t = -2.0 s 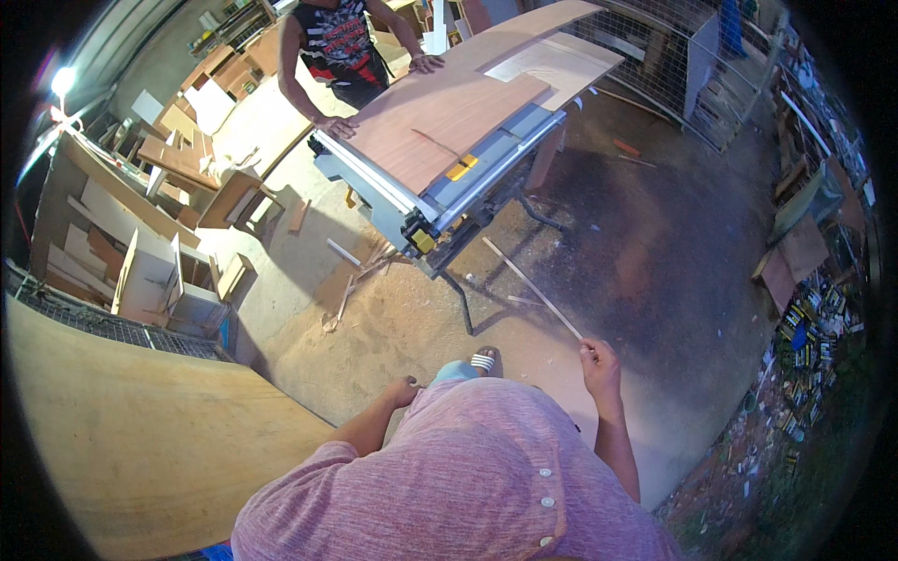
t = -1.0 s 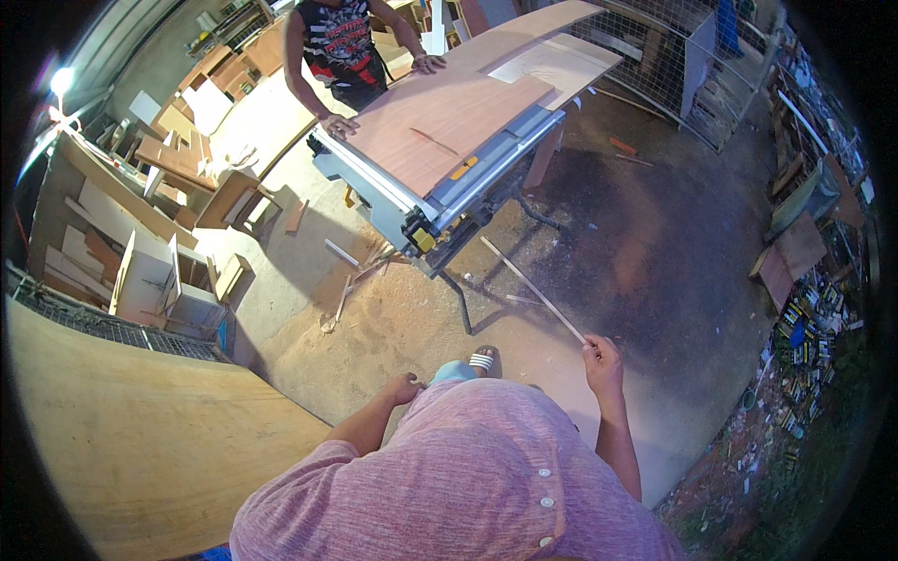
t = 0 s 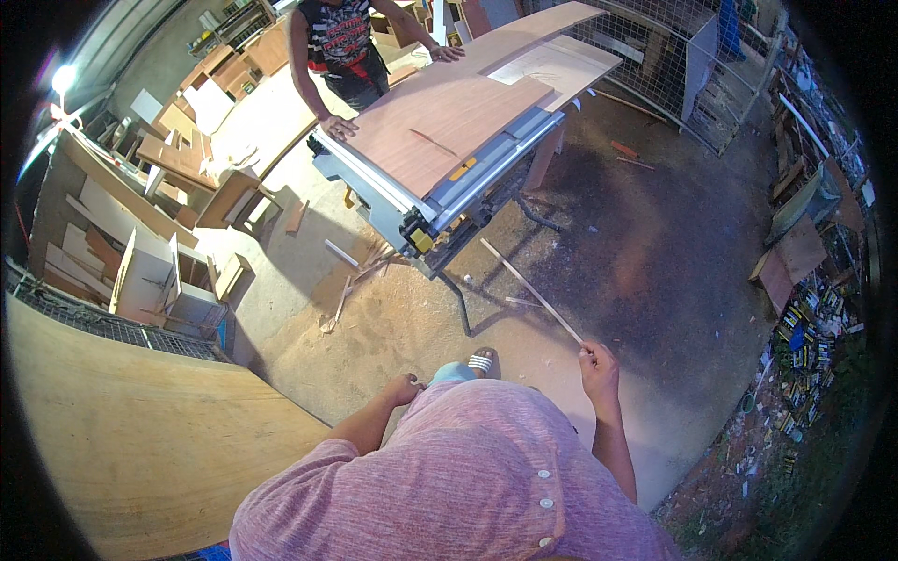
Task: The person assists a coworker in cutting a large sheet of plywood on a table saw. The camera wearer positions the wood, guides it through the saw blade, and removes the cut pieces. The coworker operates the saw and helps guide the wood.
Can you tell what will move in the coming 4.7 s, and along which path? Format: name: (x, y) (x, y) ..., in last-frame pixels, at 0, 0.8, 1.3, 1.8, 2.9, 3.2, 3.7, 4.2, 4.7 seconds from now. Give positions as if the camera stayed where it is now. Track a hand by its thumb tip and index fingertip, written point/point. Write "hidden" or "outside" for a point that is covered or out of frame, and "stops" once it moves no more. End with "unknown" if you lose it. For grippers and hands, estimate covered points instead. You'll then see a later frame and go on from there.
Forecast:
left hand: (426, 387)/(413, 380) (426, 387)/(413, 380) (424, 387)/(413, 381) (424, 388)/(412, 382) (423, 390)/(412, 386) (423, 390)/(413, 386) (425, 390)/(415, 385) (418, 363)/(410, 361) (402, 342)/(394, 345)
right hand: (586, 353)/(586, 345) (584, 353)/(584, 344) (583, 353)/(583, 345) (582, 354)/(582, 346) (577, 359)/(577, 351) (576, 359)/(577, 350) (574, 355)/(575, 346) (519, 308)/(519, 311) (467, 213)/(469, 223)

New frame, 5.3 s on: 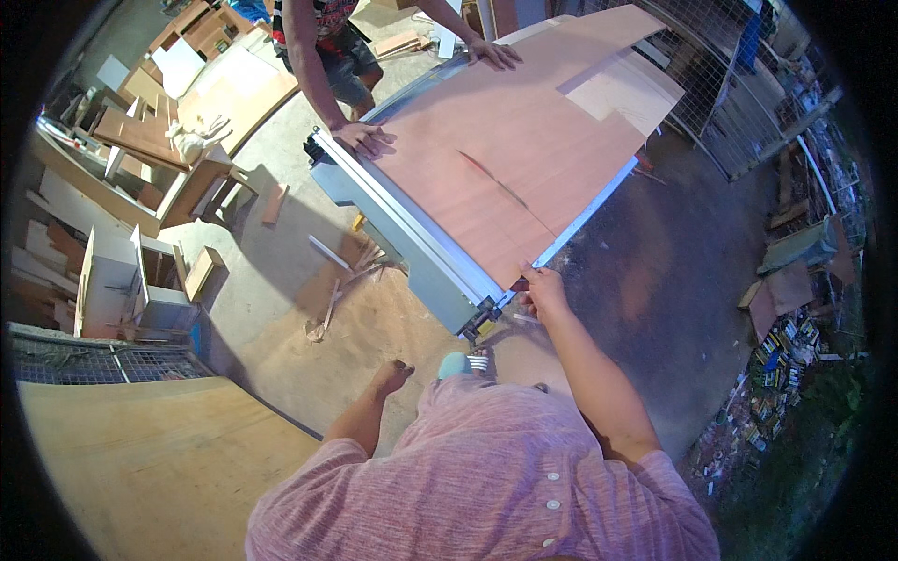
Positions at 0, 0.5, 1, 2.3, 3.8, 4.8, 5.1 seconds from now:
large notched plywood sheet: (536, 129) (535, 129) (539, 130) (554, 144) (558, 148) (568, 153) (574, 153)
left hand: (413, 368)/(403, 369) (415, 384)/(405, 387) (419, 385)/(408, 386) (421, 391)/(408, 390) (425, 392)/(412, 391) (479, 246)/(467, 229) (484, 244)/(461, 219)
right hand: (523, 264)/(524, 278) (515, 263)/(520, 276) (512, 264)/(519, 277) (519, 271)/(525, 284) (528, 283)/(535, 293) (533, 289)/(537, 296) (533, 283)/(534, 283)

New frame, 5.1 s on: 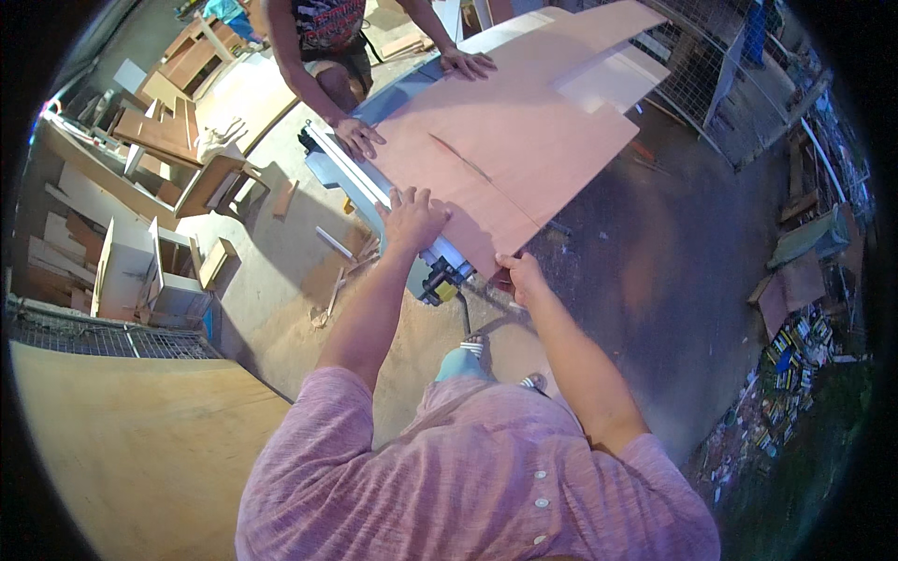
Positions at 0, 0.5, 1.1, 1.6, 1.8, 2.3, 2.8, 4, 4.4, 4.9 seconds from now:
large notched plywood sheet: (533, 126) (534, 121) (534, 124) (534, 124) (535, 125) (536, 126) (539, 126) (552, 137) (550, 136) (547, 131)
right hand: (499, 253)/(502, 255) (499, 249)/(497, 248) (504, 250)/(501, 250) (507, 252)/(503, 252) (507, 255)/(505, 253) (510, 257)/(508, 255) (514, 261)/(512, 260) (592, 233)/(580, 240) (599, 188)/(583, 189) (590, 187)/(583, 185)

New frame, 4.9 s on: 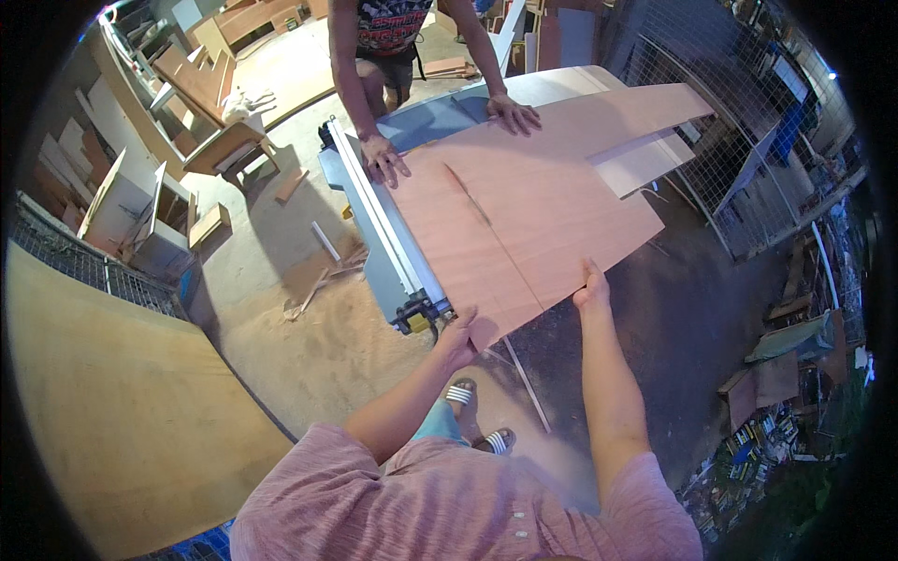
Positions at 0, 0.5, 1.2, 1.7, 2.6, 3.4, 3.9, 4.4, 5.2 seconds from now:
rectangular plywood strip: hidden hidden hidden hidden (475, 270) (482, 279) (490, 291) (503, 312) (521, 353)
left hand: (469, 305)/(483, 309) (479, 311)/(483, 312) (482, 320)/(487, 320) (486, 324)/(488, 322) (491, 335)/(492, 328) (495, 344)/(500, 340) (506, 363)/(511, 359) (522, 391)/(526, 386) (550, 441)/(557, 438)
right hand: (590, 254)/(583, 250) (591, 259)/(584, 256) (595, 266)/(590, 262) (598, 269)/(594, 265) (603, 276)/(600, 271) stops

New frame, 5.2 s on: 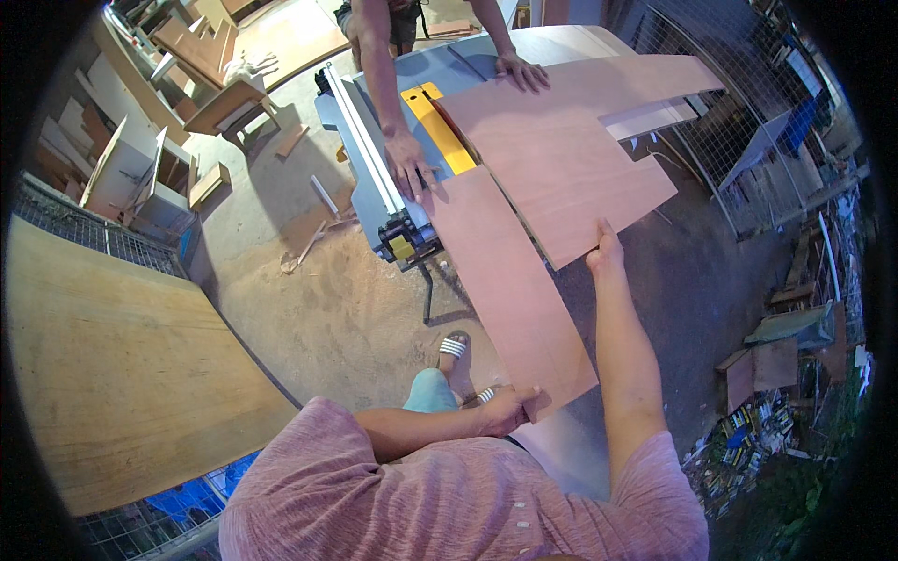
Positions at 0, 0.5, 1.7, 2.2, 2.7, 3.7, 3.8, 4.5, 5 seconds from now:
large notched plywood sheet: (564, 140) (585, 121) stops
rectangular plywood strip: (511, 290) (523, 318) (419, 348) (304, 311) (230, 278) (232, 188) (233, 184) (257, 108) (288, 71)
left hand: (539, 386)/(546, 385) (549, 419)/(555, 413) (415, 365)/(430, 366) (285, 328)/(296, 323) (206, 303)/(219, 277) (198, 196)/(215, 178) (198, 193)/(215, 174) (216, 110)/(235, 97) (257, 66)/(277, 58)
right hand: (603, 216)/(597, 213) (577, 284)/(570, 288) (494, 361)/(504, 339) (494, 369)/(504, 352) (517, 414)/(524, 419) (314, 266)/(318, 266) (309, 259)/(314, 259) (323, 184)/(326, 185) (312, 153)/(314, 150)

